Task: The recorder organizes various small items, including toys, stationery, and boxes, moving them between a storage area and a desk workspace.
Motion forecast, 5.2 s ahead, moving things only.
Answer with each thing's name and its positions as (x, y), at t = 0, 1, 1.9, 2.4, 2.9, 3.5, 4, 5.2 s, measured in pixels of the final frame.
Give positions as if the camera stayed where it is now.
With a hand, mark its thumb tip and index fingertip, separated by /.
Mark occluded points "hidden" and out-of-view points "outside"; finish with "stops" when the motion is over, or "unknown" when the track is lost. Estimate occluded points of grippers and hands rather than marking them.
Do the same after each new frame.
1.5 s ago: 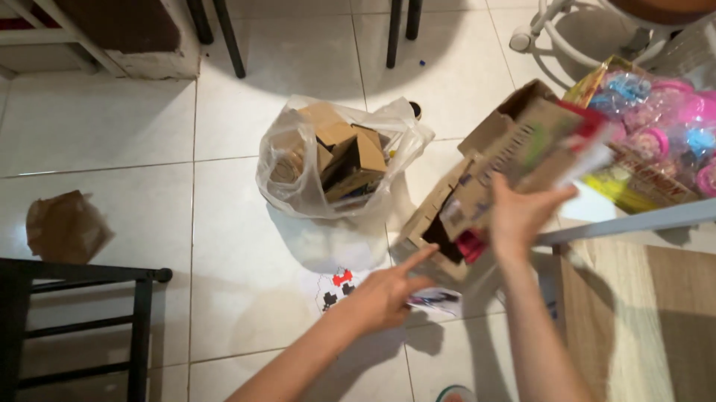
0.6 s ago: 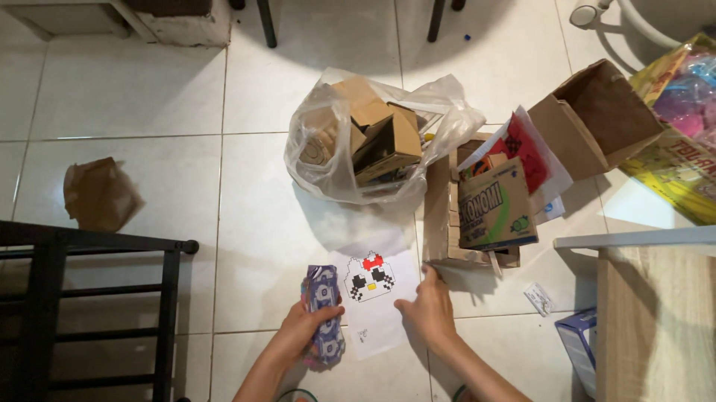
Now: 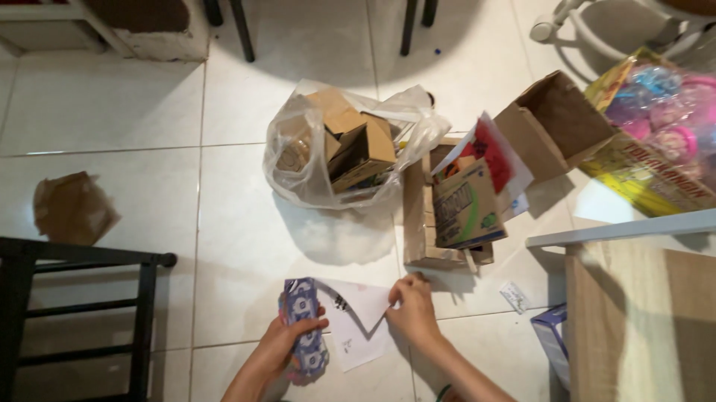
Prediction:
purple patterned flat pack: (303, 329) (299, 316) (362, 273) (445, 244) (453, 272) (444, 285) (446, 276) (437, 276)
white paper with cat drawing: (356, 320) (508, 208) (536, 166) (536, 166) (536, 166) (473, 193) (452, 203) (452, 203)
small white paper scrap: (515, 297) (515, 297) (505, 289) (500, 284) (500, 285) hidden hidden hidden
purple and white Fast Push toy box: (553, 341) (553, 341) (553, 341) (553, 341) (553, 341) (553, 341) (553, 341) (550, 363)
shallow cardboard tray box: (431, 218) (431, 218) (431, 218) (434, 187) (433, 205) (435, 196) (437, 202) (441, 198)
left hand: (318, 321)/(322, 311) (310, 309)/(313, 296) (377, 280)/(380, 272) (416, 251)/(451, 221) (422, 280)/(458, 248) (415, 283)/(448, 257) (413, 282)/(450, 248) (402, 290)/(440, 251)
right hand: (391, 306)/(396, 297) (510, 219)/(514, 206) (512, 243)/(513, 231) (501, 291)/(508, 285) (505, 293)/(511, 290) (469, 252)/(460, 231) (505, 322)/(553, 307) (501, 306)/(530, 269)

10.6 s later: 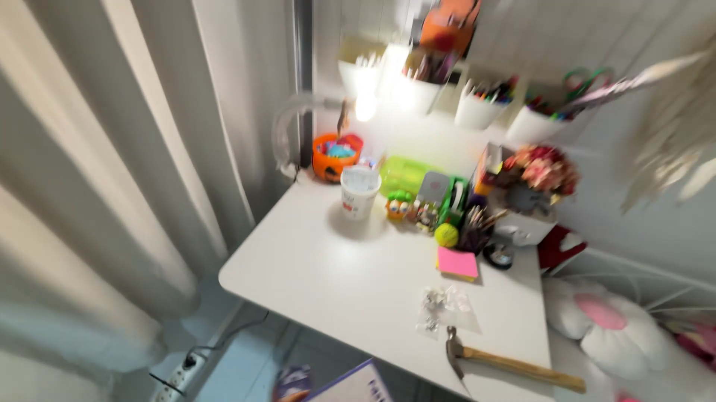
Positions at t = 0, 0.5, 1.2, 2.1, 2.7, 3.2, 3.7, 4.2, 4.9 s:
purple patterned flat pack: outside (335, 369) (357, 351) (371, 331) (374, 337) (374, 339) stops
purple and white Fast Push toy box: (383, 379) (385, 372) (490, 289) (485, 231) (454, 228) (454, 226) (449, 228) (451, 234) (440, 233)

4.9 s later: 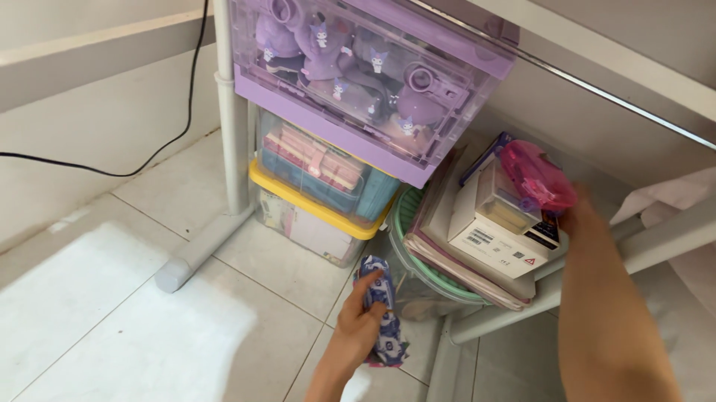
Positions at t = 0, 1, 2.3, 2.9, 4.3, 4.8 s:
purple patterned flat pack: (381, 310) (378, 312) (601, 208) (572, 194) hidden hidden
left hand: (380, 307)/(380, 273) (339, 305)/(345, 286) (577, 202)/(574, 165) (560, 173)/(546, 142) unknown
right hand: (576, 183)/(577, 172) (366, 328)/(402, 293) (596, 215)/(621, 214) (582, 217)/(580, 218) unknown

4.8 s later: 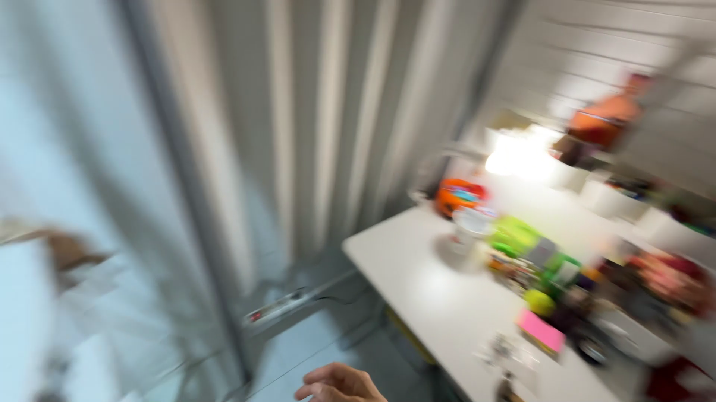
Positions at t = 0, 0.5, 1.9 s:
right hand: (322, 384)/(315, 383) outside outside

